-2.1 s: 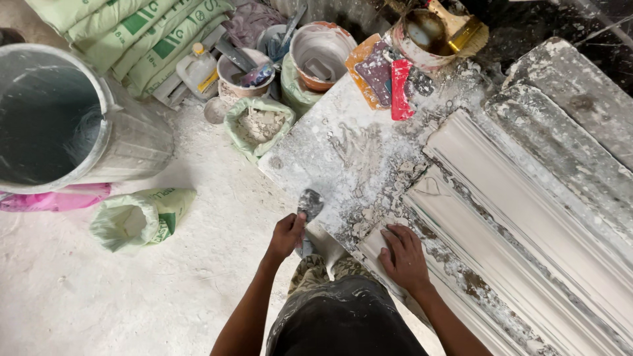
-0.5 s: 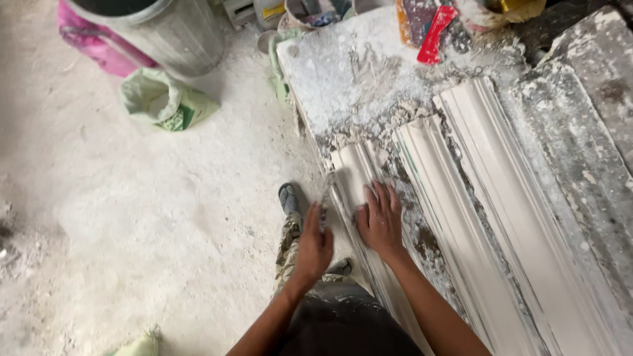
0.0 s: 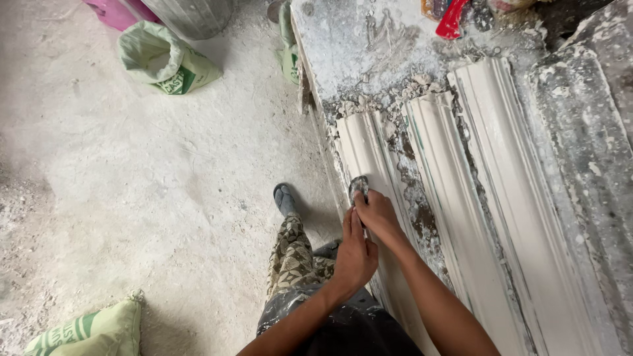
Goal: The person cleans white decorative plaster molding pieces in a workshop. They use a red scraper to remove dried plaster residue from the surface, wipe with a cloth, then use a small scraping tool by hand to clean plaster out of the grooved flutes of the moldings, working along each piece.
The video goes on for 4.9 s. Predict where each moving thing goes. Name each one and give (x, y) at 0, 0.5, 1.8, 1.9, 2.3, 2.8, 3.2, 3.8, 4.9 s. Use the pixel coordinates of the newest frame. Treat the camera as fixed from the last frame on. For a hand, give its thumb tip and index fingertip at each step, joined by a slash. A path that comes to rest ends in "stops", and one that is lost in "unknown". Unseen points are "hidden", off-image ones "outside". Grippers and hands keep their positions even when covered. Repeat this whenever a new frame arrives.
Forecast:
small metal putty knife: (360, 198) (362, 197) (361, 180) (360, 184) (358, 180) (354, 154) (352, 148) (355, 149) (328, 173)
left hand: (367, 243)/(352, 211) (368, 239)/(352, 208) (361, 217)/(350, 188) (362, 215)/(350, 185) (362, 211)/(349, 182) (357, 198)/(348, 169) (355, 194)/(345, 166) (355, 184)/(344, 157) (309, 183)/(312, 174)
right hand: (356, 192)/(363, 210) (360, 190)/(364, 202) (359, 173)/(364, 187) (359, 172)/(364, 186) (357, 167)/(362, 181) (355, 152)/(359, 167) (354, 147)/(357, 161) (354, 144)/(358, 159) (380, 252)/(394, 237)

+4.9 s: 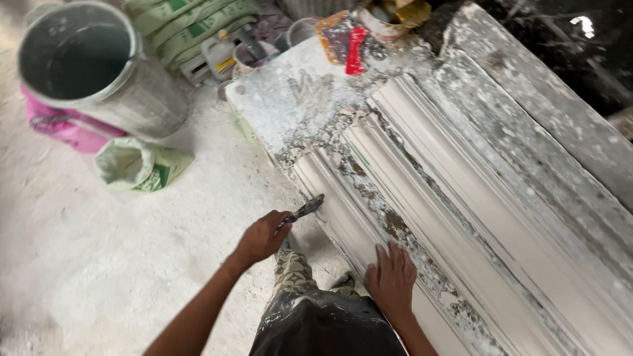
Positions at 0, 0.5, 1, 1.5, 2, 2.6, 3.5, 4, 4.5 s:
small metal putty knife: (302, 212) (297, 196) (304, 196) (310, 204) (309, 200) (315, 208) (317, 209) (318, 209) (326, 211)
left hand: (288, 226)/(289, 218) (272, 196)/(287, 200) (283, 196)/(293, 199) (288, 196)/(298, 199) (293, 198)/(302, 203) (295, 201)/(306, 205) (297, 204)/(308, 207) (298, 201)/(307, 204) (309, 203)/(317, 207)
right hand: (374, 266)/(381, 247) (372, 277)/(384, 260) (383, 305)/(420, 322) (382, 302)/(422, 329) (381, 301)/(420, 328) stops

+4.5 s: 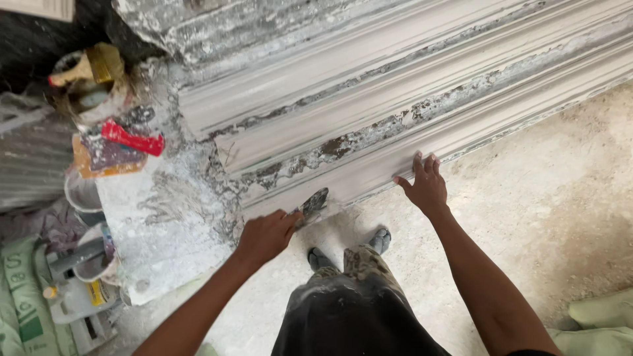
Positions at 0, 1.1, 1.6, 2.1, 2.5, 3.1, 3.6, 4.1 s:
small metal putty knife: (307, 211) (307, 217) (317, 210) (342, 198) (348, 193) (356, 187) (393, 171) (434, 156)
left hand: (295, 227)/(301, 219) (300, 234)/(306, 223) (308, 229)/(316, 217) (331, 219)/(338, 206) (338, 211)/(345, 200) (351, 200)/(355, 189) (385, 185)/(387, 177) (425, 174)/(428, 162)
right hand: (393, 179)/(419, 151) (390, 181)/(416, 154) (388, 179)/(414, 152) (392, 182)/(412, 154) (412, 183)/(418, 158) (472, 156)/(484, 131) (471, 153)/(489, 128) (476, 150)/(496, 122)

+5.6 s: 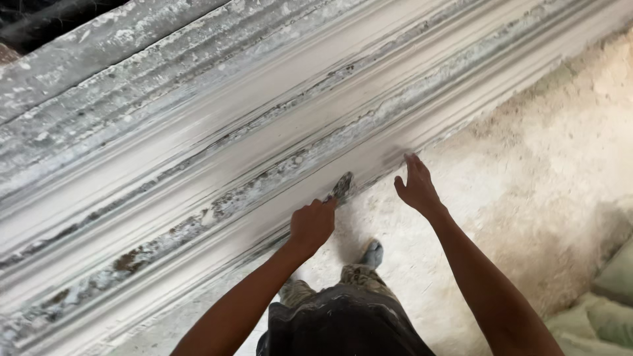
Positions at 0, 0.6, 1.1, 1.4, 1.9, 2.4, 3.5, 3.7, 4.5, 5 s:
small metal putty knife: (336, 195) (335, 197) (345, 193) (388, 165) (405, 154) (413, 146) (428, 142) (437, 138) (454, 122) (470, 116)
left hand: (327, 212)/(330, 203) (326, 216)/(330, 203) (336, 212)/(341, 200) (382, 185)/(387, 172) (396, 174)/(399, 163) (406, 163)/(405, 153) (423, 161)/(426, 147) (432, 158)/(434, 144) (452, 137)/(454, 130) (469, 130)/(468, 121)
right hand: (394, 175)/(406, 149) (412, 169)/(418, 146) (426, 163)/(429, 139) (429, 165)/(430, 139) (428, 160)/(440, 127) (479, 118)/(494, 90) (503, 108)/(500, 86) (502, 109)/(498, 88) (536, 79)/(545, 51) (550, 79)/(549, 51)

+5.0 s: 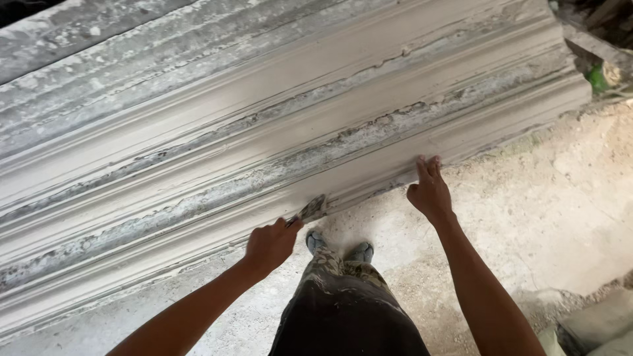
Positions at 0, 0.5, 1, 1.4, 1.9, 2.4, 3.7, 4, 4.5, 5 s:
small metal putty knife: (305, 216) (347, 199) (361, 195) (375, 187) (391, 186) (404, 181) (464, 158) (482, 149) (479, 150) (492, 146)
left hand: (295, 233)/(302, 221) (334, 220)/(343, 202) (348, 215)/(359, 199) (365, 208)/(369, 194) (381, 207)/(385, 194) (395, 209)/(402, 191) (464, 178)/(466, 165) (478, 168)/(479, 156) (477, 170)/(477, 160) (483, 166)/(482, 157)
right hand: (416, 184)/(422, 153) (420, 183)/(420, 151) (422, 183)/(418, 155) (459, 169)/(459, 145) (489, 148)/(495, 116) (500, 149)/(494, 118) (551, 119)/(563, 92) (552, 116)/(557, 97) (552, 116)/(553, 101) (555, 114)/(551, 103)

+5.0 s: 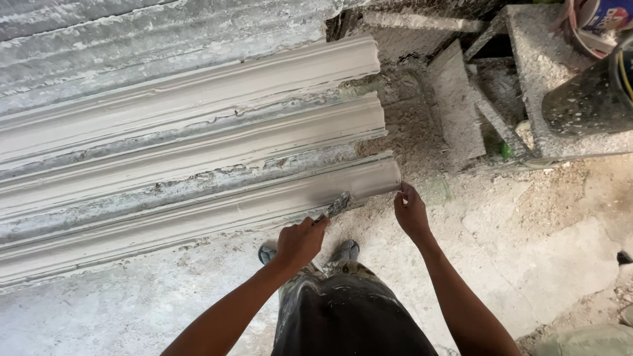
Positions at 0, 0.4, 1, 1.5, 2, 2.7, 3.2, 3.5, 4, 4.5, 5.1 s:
small metal putty knife: (331, 212) (335, 211) (358, 204) (352, 207) (375, 203) (390, 203) (272, 266) (231, 299) outside outside outside
left hand: (316, 230)/(322, 220) (323, 228)/(329, 218) (343, 227)/(349, 215) (352, 224)/(356, 214) (362, 222)/(368, 212) (386, 221)/(389, 212) (278, 277)/(262, 266) (236, 309)/(228, 302) outside outside outside
right hand: (397, 189)/(400, 177) (398, 190)/(401, 177) (398, 190)/(398, 179) (399, 187)/(394, 180) (398, 188)/(392, 178) (408, 209)/(409, 222) (362, 236)/(361, 234) (315, 244)/(322, 244) (181, 301)/(190, 292) (65, 319)/(72, 309) outside

